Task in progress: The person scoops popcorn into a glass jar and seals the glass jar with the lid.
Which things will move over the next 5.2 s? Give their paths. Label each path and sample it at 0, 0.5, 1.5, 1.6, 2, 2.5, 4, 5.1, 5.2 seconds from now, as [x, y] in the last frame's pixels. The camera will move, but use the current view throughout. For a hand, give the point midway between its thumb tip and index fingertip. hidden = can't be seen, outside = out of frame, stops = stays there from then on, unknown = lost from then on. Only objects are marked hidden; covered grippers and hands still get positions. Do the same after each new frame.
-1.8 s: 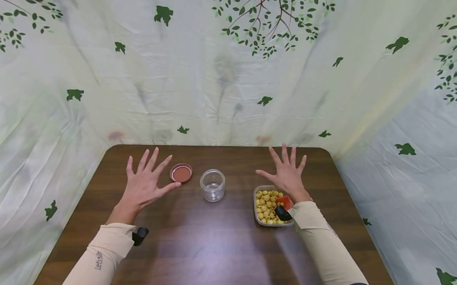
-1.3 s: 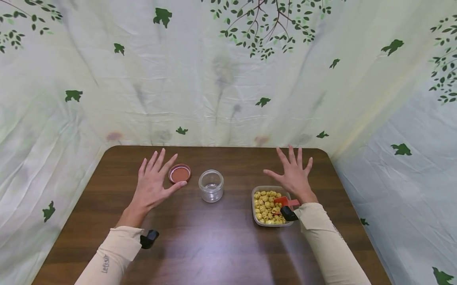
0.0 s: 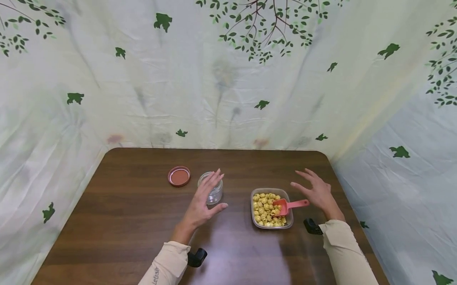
left hand: [219, 189] [235, 196] [243, 207] [245, 208] [246, 212] [251, 213] stops
right hand: [288, 178] [293, 183] [294, 197] [295, 198] [295, 199] [296, 200] [290, 201] [286, 203] [286, 203]

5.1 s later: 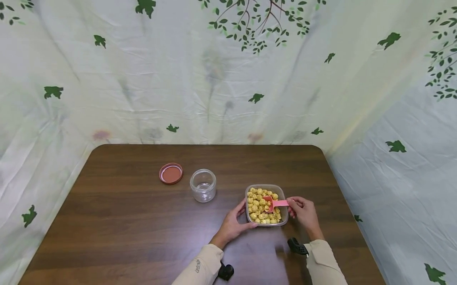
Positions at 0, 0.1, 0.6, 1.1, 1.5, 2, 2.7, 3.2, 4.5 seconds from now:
right hand: [280, 200] [281, 200] [282, 200] [284, 200] [286, 201] [287, 201] [290, 201] [292, 200] [291, 197]

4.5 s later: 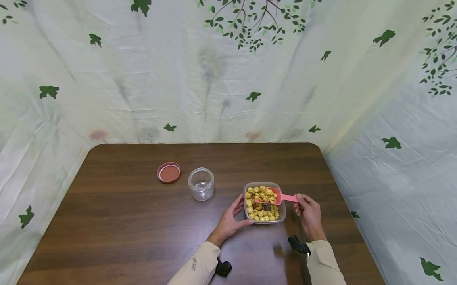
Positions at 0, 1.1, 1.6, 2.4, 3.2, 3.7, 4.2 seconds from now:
pink plastic scoop: [277, 196] [275, 186] [271, 179] [263, 175] [250, 172] [241, 172] [235, 172]
scoopful of yellow popcorn: [265, 195] [261, 184] [258, 177] [249, 173] [238, 172] [228, 171] [222, 171]
left hand: [241, 207] [231, 191] [222, 178] [191, 171] [187, 177] [189, 181] [191, 181]
right hand: [289, 195] [289, 184] [285, 177] [277, 173] [263, 170] [254, 169] [248, 170]

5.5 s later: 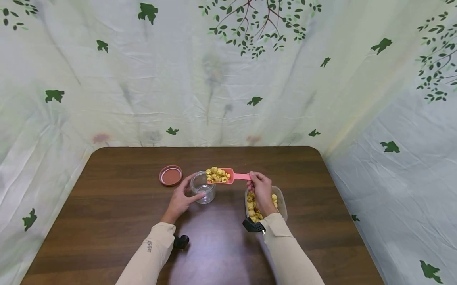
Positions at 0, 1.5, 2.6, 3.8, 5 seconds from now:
pink plastic scoop: [229, 176] [223, 175] [220, 173] [218, 174] [224, 172]
scoopful of yellow popcorn: [217, 176] [212, 177] [210, 176] [204, 191] [204, 191]
right hand: [242, 173] [236, 168] [229, 161] [229, 162] [239, 165]

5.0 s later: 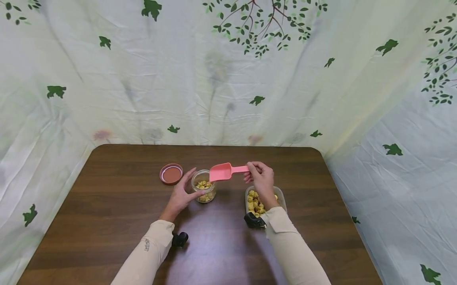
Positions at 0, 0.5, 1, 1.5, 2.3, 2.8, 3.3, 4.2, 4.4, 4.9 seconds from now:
pink plastic scoop: [225, 171] [238, 169] [252, 169] [262, 170] [274, 177] [278, 184] [283, 193] [285, 203] stops
left hand: [194, 180] [198, 174] [209, 174] [218, 178] [230, 190] [234, 196] [238, 203] [241, 210] stops
right hand: [241, 164] [255, 164] [269, 164] [279, 166] [292, 174] [296, 180] [302, 189] [304, 197] stops

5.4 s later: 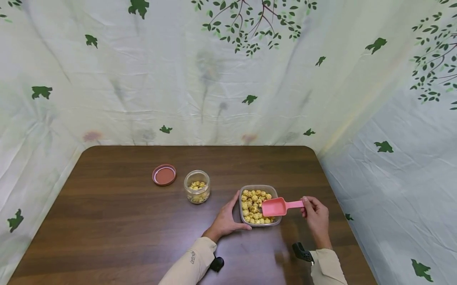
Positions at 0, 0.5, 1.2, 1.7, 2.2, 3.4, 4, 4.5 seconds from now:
pink plastic scoop: [278, 207] [278, 207] [279, 207] [277, 207] [276, 207] [271, 208] stops
right hand: [296, 199] [294, 198] [291, 195] [288, 194] [286, 193] [283, 198] stops

